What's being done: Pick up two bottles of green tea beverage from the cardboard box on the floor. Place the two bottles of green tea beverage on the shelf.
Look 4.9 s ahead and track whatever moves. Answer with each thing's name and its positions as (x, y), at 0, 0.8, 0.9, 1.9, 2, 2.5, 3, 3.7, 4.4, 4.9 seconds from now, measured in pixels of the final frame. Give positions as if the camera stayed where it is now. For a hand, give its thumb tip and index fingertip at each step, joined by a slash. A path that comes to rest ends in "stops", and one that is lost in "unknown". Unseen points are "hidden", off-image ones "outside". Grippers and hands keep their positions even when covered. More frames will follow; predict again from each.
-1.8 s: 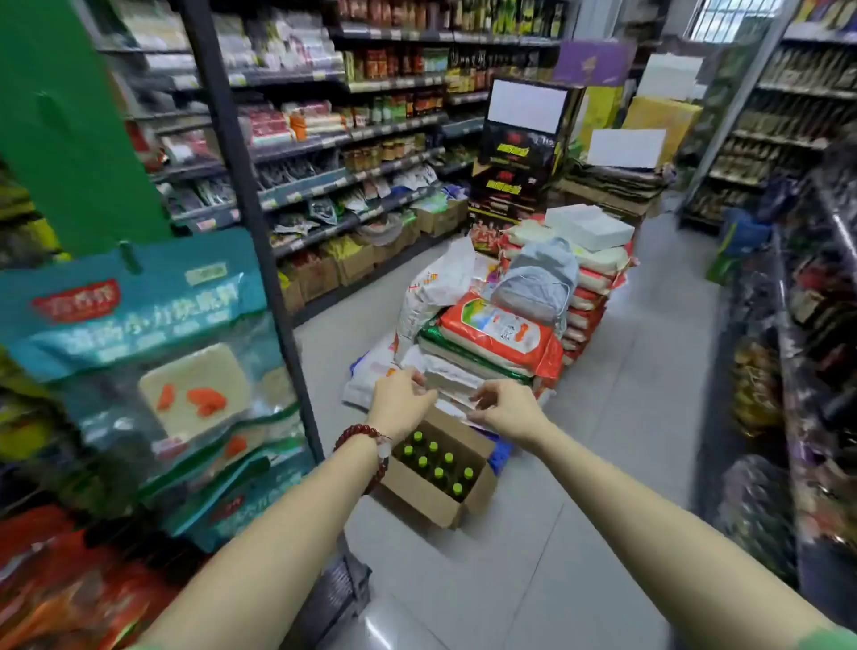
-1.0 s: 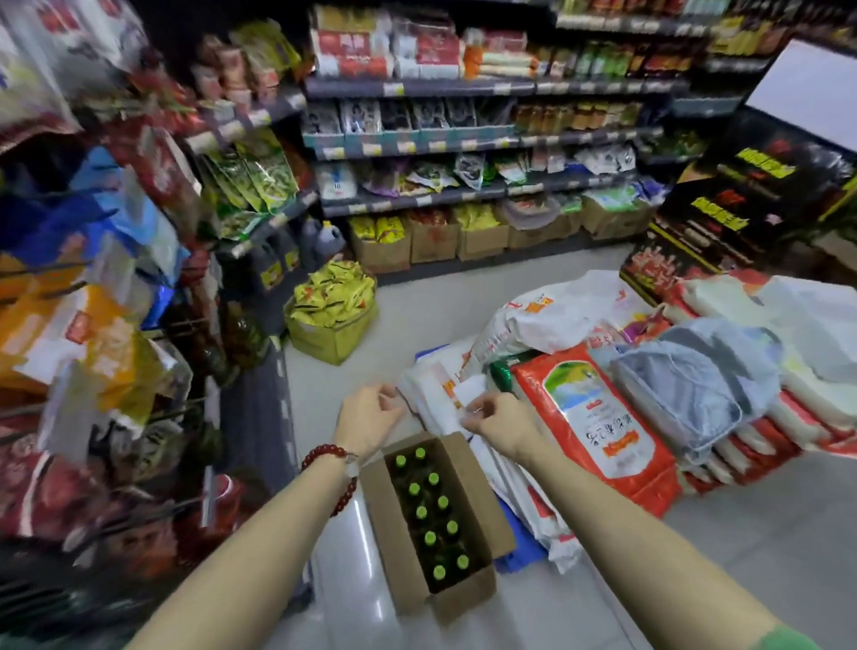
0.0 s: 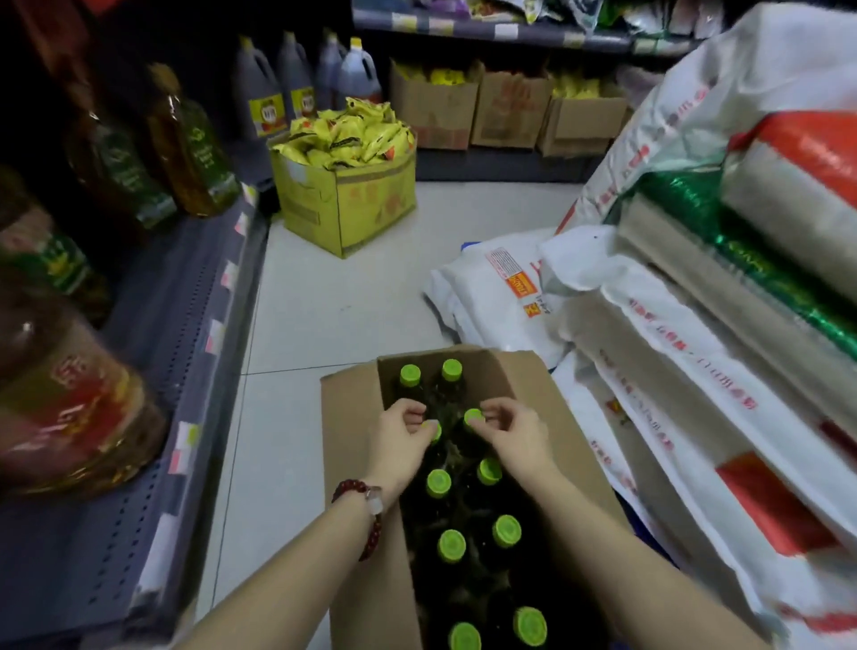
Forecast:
green tea bottle: (428, 450) (437, 434) (437, 432) (489, 279) (550, 48) hidden hidden hidden hidden hidden
green tea bottle: (469, 440) (473, 430) (473, 428) (573, 265) (678, 52) hidden hidden hidden hidden hidden
left hand: (435, 423)/(428, 412) (449, 418)/(437, 392) (452, 416)/(439, 391) (545, 233)/(537, 199) outside unknown
right hand: (469, 421)/(478, 408) (458, 416)/(464, 406) (457, 416)/(461, 404) (552, 216)/(560, 216) outside/(634, 17) unknown

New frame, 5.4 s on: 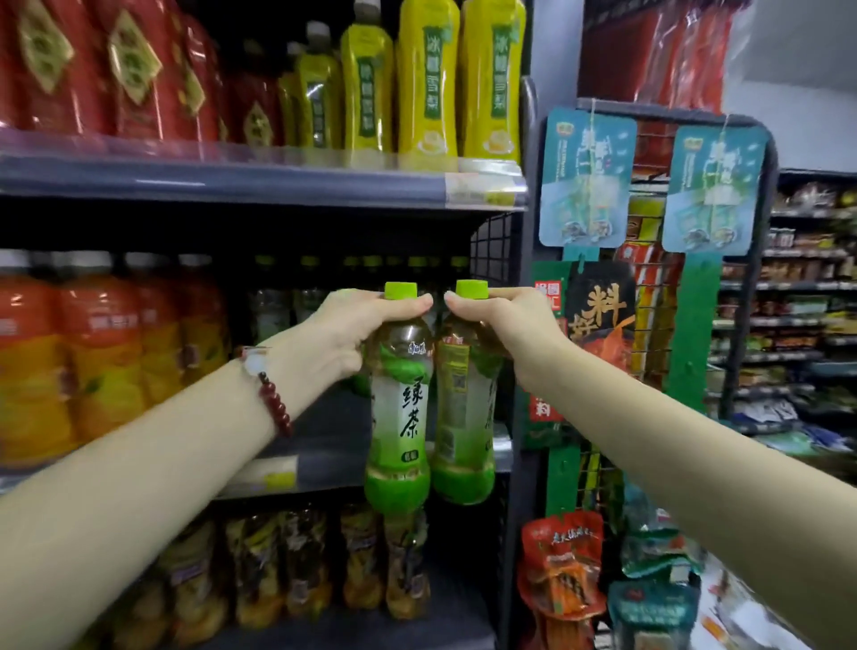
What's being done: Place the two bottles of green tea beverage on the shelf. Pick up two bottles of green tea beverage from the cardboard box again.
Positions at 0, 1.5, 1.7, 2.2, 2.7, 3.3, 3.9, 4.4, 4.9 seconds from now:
green tea bottle: (399, 399) (292, 349) (273, 340) (225, 350) (221, 344) (216, 344) (224, 344) hidden hidden
green tea bottle: (466, 394) (357, 344) (341, 337) (283, 346) (274, 340) (271, 341) (283, 342) hidden hidden
left hand: (438, 309)/(429, 311) (327, 379)/(314, 338) (306, 368)/(293, 333) (247, 378)/(233, 333) (243, 367)/(234, 337) (230, 379)/(206, 344) (387, 387)/(380, 369) (746, 473)/(721, 452) outside
right hand: (441, 301)/(446, 312) (352, 380)/(358, 341) (328, 371)/(348, 333) (266, 372)/(305, 334) (260, 373)/(302, 330) (274, 380)/(304, 338) (420, 402)/(419, 381) (795, 483)/(782, 468) outside

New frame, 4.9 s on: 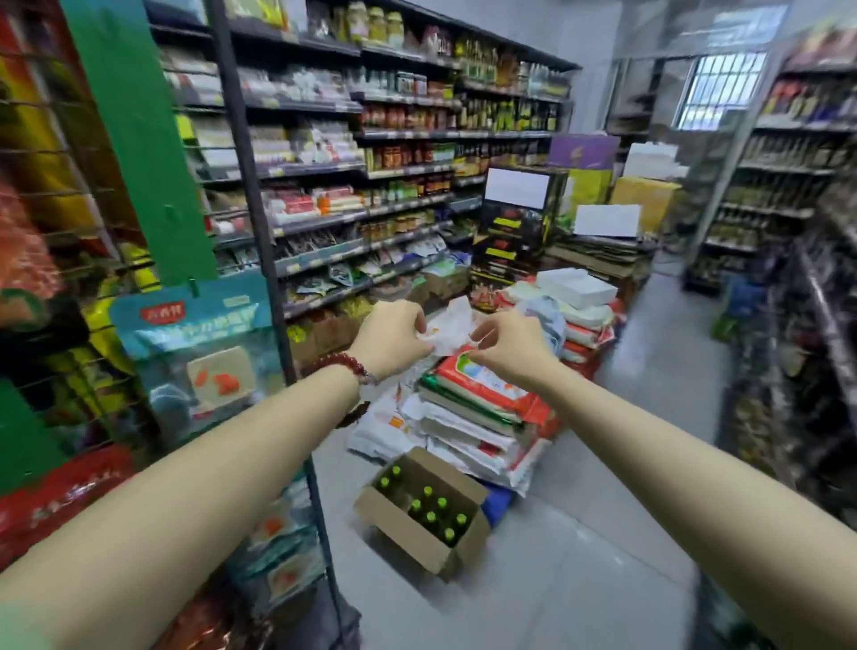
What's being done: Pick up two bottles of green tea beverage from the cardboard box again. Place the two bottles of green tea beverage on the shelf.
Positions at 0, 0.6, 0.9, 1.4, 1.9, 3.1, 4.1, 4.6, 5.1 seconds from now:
green tea bottle: (415, 513) (415, 513) (415, 513) (415, 513) (415, 513) (416, 502) (410, 463) (409, 363) (419, 268)
green tea bottle: (427, 499) (427, 499) (427, 499) (427, 499) (427, 499) (427, 495) (423, 455) (425, 358) (434, 261)
left hand: (436, 337)/(421, 328) (443, 313)/(432, 313) (425, 323)/(417, 326) (407, 423)/(400, 425) (412, 485)/(407, 486) (418, 494)/(408, 489) (412, 450)/(407, 447) (409, 349)/(404, 346) (421, 237)/(405, 241)
right hand: (466, 344)/(475, 338) (463, 323)/(465, 321) (453, 330)/(455, 329) (431, 415)/(428, 413) (424, 479)/(425, 476) (419, 493)/(417, 484) (414, 450)/(415, 446) (413, 347)/(413, 343) (414, 239)/(414, 238)

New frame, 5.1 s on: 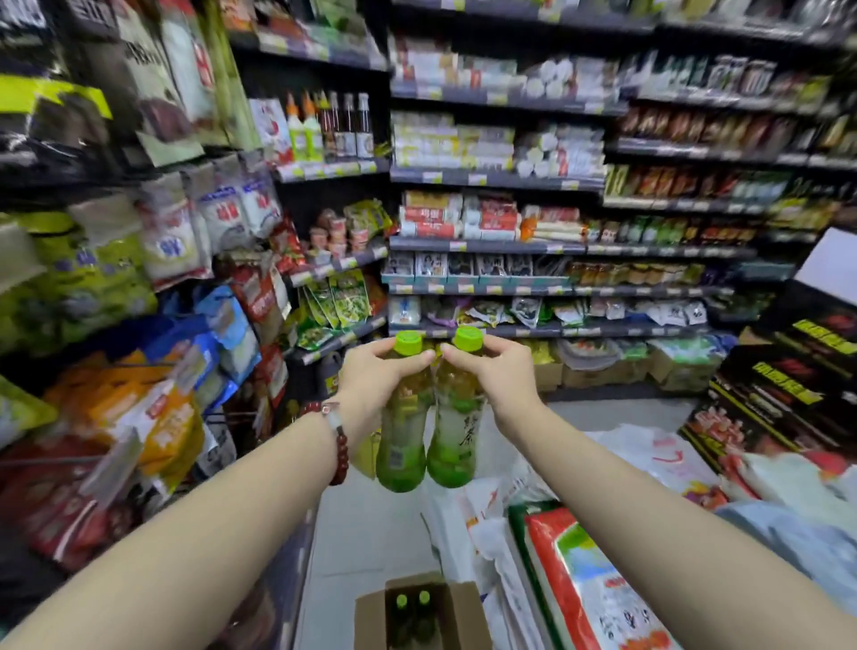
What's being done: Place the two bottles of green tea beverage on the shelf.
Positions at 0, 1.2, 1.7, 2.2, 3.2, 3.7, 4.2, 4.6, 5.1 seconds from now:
green tea bottle: (403, 413) outside hidden hidden hidden hidden hidden hidden outside
green tea bottle: (457, 407) outside outside hidden hidden hidden hidden hidden outside
left hand: (443, 354)/(428, 346) outside outside unknown
right hand: (433, 350)/(444, 347) outside outside unknown

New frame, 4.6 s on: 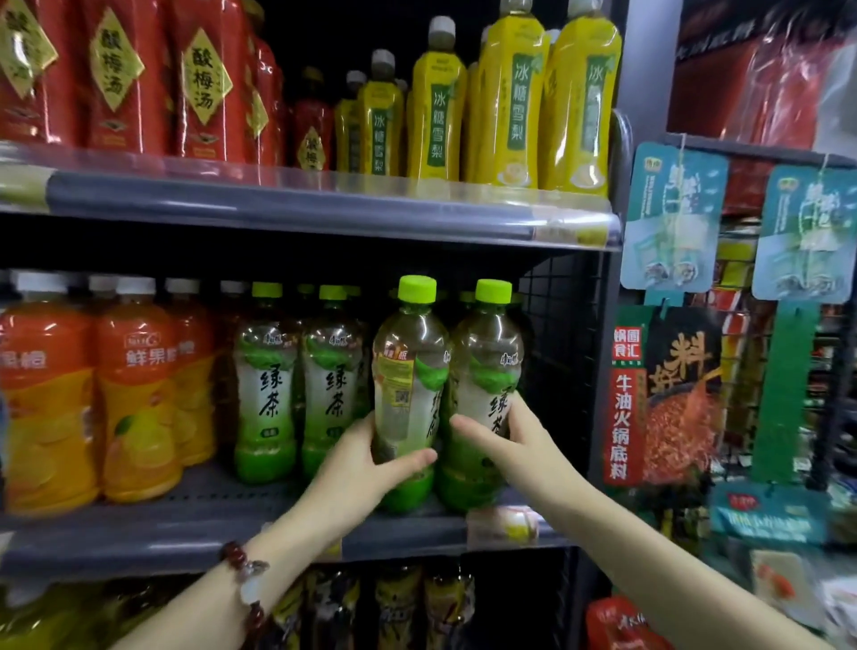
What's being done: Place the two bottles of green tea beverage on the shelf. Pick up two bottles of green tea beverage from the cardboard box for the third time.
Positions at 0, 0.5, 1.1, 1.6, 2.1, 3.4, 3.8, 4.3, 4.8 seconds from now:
green tea bottle: (408, 395) (402, 384) (394, 382) (394, 381) (399, 379) hidden hidden hidden hidden
green tea bottle: (481, 395) (464, 388) (451, 383) (450, 383) (452, 382) hidden hidden hidden hidden
left hand: (440, 455)/(423, 419) (430, 420)/(404, 392) (417, 420)/(389, 392) (406, 418)/(378, 398) (416, 430)/(400, 403) outside outside outside outside
right hand: (450, 418)/(460, 395) (437, 411)/(452, 389) (425, 406)/(454, 386) (436, 416)/(464, 389) (466, 437)/(473, 403) outside outside outside outside

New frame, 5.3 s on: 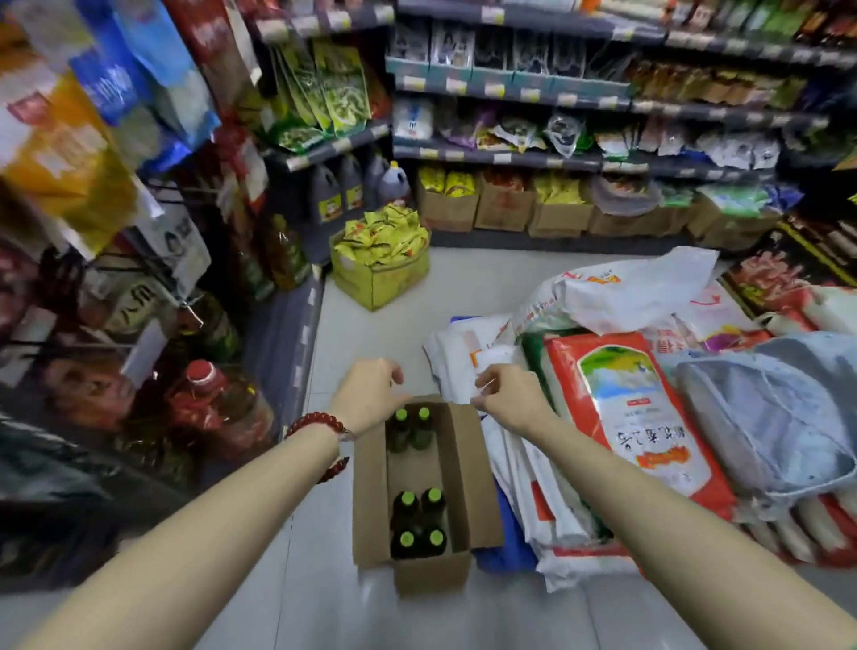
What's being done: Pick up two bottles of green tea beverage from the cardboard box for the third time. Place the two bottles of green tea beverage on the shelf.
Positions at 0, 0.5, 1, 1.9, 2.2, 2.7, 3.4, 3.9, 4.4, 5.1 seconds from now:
green tea bottle: (406, 511) (406, 511) (406, 511) (411, 496) (410, 493) (410, 495) (412, 427) (413, 192) hidden hidden
green tea bottle: (433, 508) (433, 508) (433, 508) (432, 502) (431, 502) (432, 499) (446, 428) (499, 203) hidden hidden
left hand: (411, 386)/(401, 374) (396, 468)/(393, 461) (413, 495)/(411, 481) (419, 480)/(411, 463) (422, 475)/(417, 466) (423, 479)/(419, 467) (434, 406)/(429, 392) (465, 133)/(455, 107) unknown
right hand: (474, 398)/(477, 385) (436, 472)/(438, 467) (434, 494)/(439, 488) (423, 483)/(430, 478) (421, 489)/(428, 481) (424, 479)/(427, 476) (442, 402)/(450, 398) (481, 124)/(501, 118) unknown

